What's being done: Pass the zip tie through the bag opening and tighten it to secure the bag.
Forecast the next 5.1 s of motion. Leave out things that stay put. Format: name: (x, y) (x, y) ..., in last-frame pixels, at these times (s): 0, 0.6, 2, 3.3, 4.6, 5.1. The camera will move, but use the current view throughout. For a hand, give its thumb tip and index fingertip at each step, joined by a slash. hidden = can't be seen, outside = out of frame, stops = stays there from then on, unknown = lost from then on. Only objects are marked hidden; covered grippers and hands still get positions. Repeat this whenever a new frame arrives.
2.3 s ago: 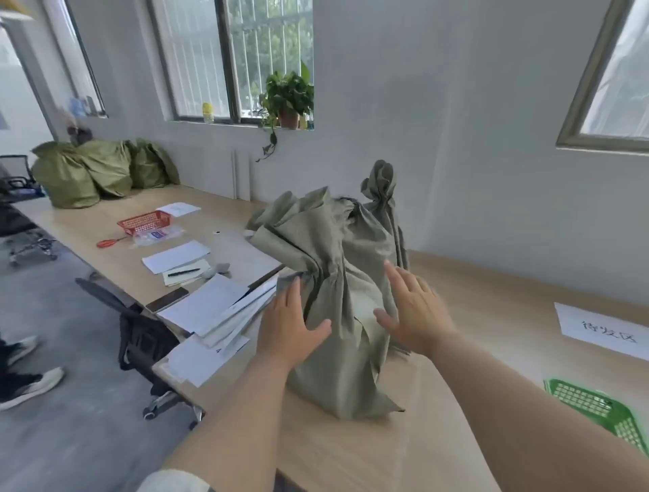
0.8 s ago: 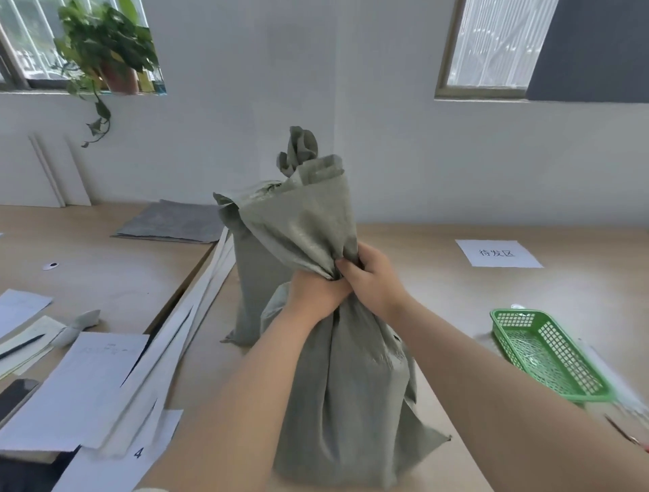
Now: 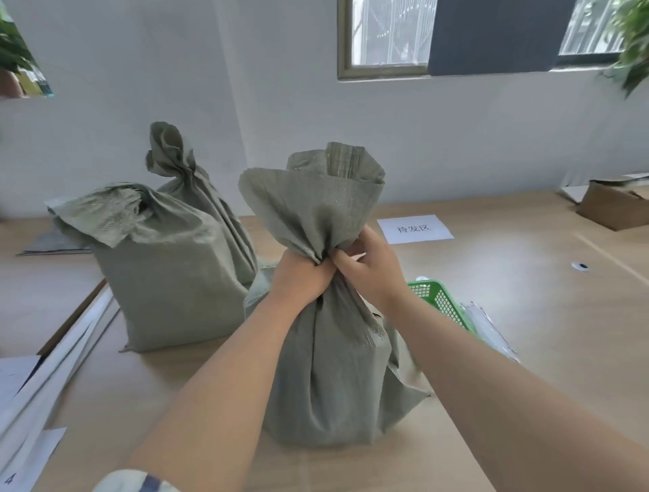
gray-green woven sack: (327, 325) (412, 341) (430, 309) (419, 333) (432, 334) (429, 334)
white zip tie: hidden hidden hidden (488, 276) (437, 285) (444, 285)
left hand: (339, 249)/(336, 237) (418, 266)/(413, 264) (427, 258)/(432, 262) (434, 277)/(435, 271) (452, 288)/(429, 257) (442, 290)/(428, 254)
right hand: (336, 253)/(336, 243) (445, 262)/(442, 247) (492, 338)/(488, 338) (493, 281)/(490, 285) (437, 276)/(450, 280) (449, 282)/(466, 291)

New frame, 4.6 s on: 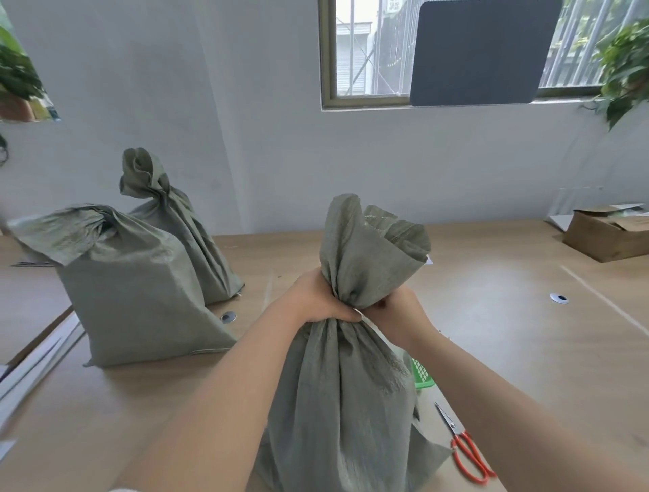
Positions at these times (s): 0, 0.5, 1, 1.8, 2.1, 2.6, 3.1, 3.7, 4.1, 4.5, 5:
white zip tie: (360, 314) (361, 315) (351, 315) (343, 320) (351, 319) (361, 322) (354, 323) stops
left hand: (363, 319)/(353, 287) (357, 320)/(353, 284) (360, 306)/(353, 299) (351, 313)/(356, 302) (362, 310)/(365, 311) (365, 318)/(364, 311) (364, 314)/(363, 311) (364, 317)/(367, 312) stops
right hand: (360, 306)/(373, 310) (368, 312)/(380, 322) (358, 323)/(362, 326) (350, 321)/(355, 328) (365, 315)/(374, 326) (366, 318)/(370, 325) (363, 328)/(360, 321) (365, 316)/(361, 311) (364, 317)/(361, 310) (366, 318)/(361, 312) (369, 318)/(361, 313)

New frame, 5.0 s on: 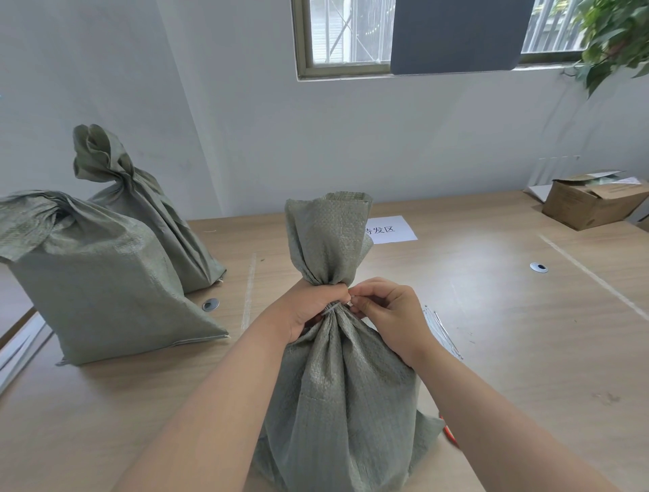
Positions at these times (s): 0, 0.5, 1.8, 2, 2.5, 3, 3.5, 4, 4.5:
right hand: (356, 301)/(347, 296) (356, 302)/(352, 297) (355, 303)/(350, 302) (356, 303)/(351, 303) (355, 306)/(351, 306) stops

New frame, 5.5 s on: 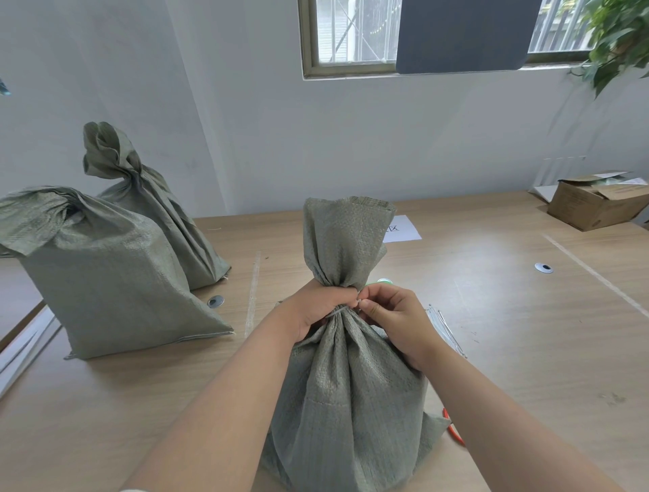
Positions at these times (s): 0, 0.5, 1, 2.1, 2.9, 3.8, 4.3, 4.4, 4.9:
gray-green woven sack: (346, 357) (346, 357) (345, 358) (344, 363) (346, 361) (343, 361) (340, 365) stops
white zip tie: (348, 305) (347, 305) (346, 306) (344, 310) (346, 310) (343, 311) (341, 317) stops

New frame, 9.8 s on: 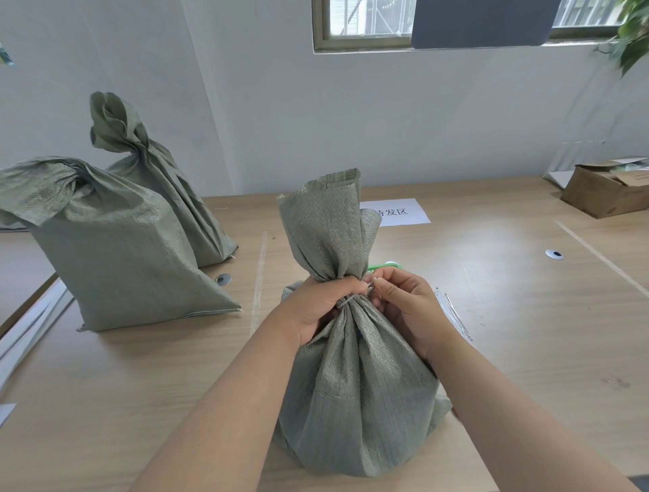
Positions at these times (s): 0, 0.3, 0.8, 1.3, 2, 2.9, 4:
left hand: (369, 291)/(375, 285) (369, 290)/(375, 288) (365, 291)/(368, 286) (364, 293)/(369, 287) (364, 294)/(367, 288) (374, 308)/(353, 296) (375, 308)/(365, 304)
right hand: (376, 285)/(370, 284) (368, 287)/(369, 282) (368, 288)/(363, 287) (367, 289)/(363, 289) (367, 292)/(363, 291) (372, 297)/(377, 306) (373, 296)/(371, 307)

